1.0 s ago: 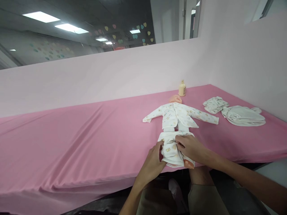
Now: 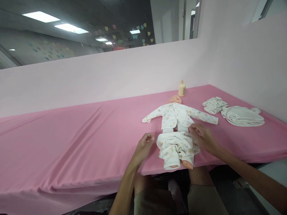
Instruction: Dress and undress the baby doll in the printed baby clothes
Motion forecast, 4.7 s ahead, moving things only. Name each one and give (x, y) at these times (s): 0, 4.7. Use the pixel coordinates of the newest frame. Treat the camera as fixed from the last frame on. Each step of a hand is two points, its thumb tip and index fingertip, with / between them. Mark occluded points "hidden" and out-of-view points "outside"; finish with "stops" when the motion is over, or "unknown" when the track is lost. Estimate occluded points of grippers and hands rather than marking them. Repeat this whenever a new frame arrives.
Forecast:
left hand: (157, 140)/(157, 138) (166, 110)/(166, 109)
right hand: (190, 131)/(189, 134) (172, 138)/(180, 135)

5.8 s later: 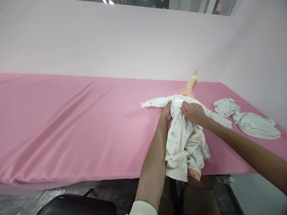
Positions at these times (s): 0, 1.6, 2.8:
right hand: (182, 107)/(183, 110) (202, 140)/(197, 141) (203, 121)/(201, 123)

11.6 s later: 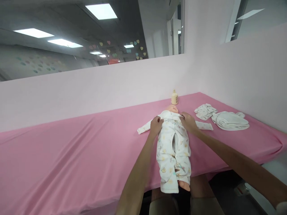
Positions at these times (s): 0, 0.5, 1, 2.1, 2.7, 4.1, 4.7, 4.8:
printed baby jacket: (172, 118) (173, 123) (172, 127) (172, 124) (172, 125) stops
left hand: (162, 118)/(160, 122) (155, 135)/(155, 135) (155, 135)/(155, 137) (167, 138)/(169, 141) (163, 113)/(165, 114) (167, 116)/(169, 117) stops
right hand: (181, 117)/(180, 119) (188, 128)/(186, 125) (188, 140)/(191, 144) (174, 134)/(176, 139) (171, 120)/(171, 122) (172, 113)/(172, 112) (173, 115)/(174, 114) (173, 115)/(174, 114)

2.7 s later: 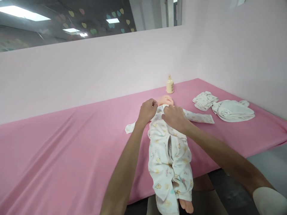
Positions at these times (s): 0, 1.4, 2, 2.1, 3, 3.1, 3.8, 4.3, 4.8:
printed baby jacket: (167, 121) (168, 121) (167, 122) (167, 122) (168, 122) (167, 123) (164, 120) (162, 118) (163, 116)
left hand: (156, 106)/(159, 108) (162, 110)/(164, 110) (162, 108)/(164, 110) (162, 108)/(165, 110) (160, 109)/(160, 110) (160, 110)/(160, 106) (158, 112)/(157, 113) (157, 112)/(154, 114) (161, 120)/(164, 117)
right hand: (166, 115)/(166, 116) (168, 104)/(168, 103) (169, 107)/(170, 107) (168, 108)/(170, 107) (169, 109)/(166, 109) (168, 110)/(166, 110) (166, 110)/(168, 109) (165, 119)/(165, 120) (171, 119)/(171, 123)

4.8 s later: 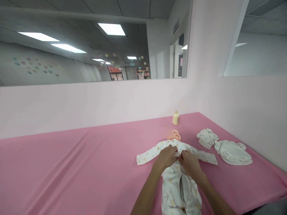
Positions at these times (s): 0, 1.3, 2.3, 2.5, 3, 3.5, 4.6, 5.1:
left hand: (175, 157)/(177, 153) (177, 157)/(175, 159) (146, 146)/(145, 149) (157, 145)/(155, 144) (155, 142)/(154, 145) (149, 152)/(147, 157) (148, 155)/(146, 158) (145, 157)/(145, 160)
right hand: (182, 156)/(182, 159) (182, 156)/(181, 161) (211, 152)/(212, 153) (195, 147)/(194, 144) (163, 154)/(160, 146) (165, 151)/(162, 143) (158, 151)/(155, 151) (153, 154)/(150, 151)

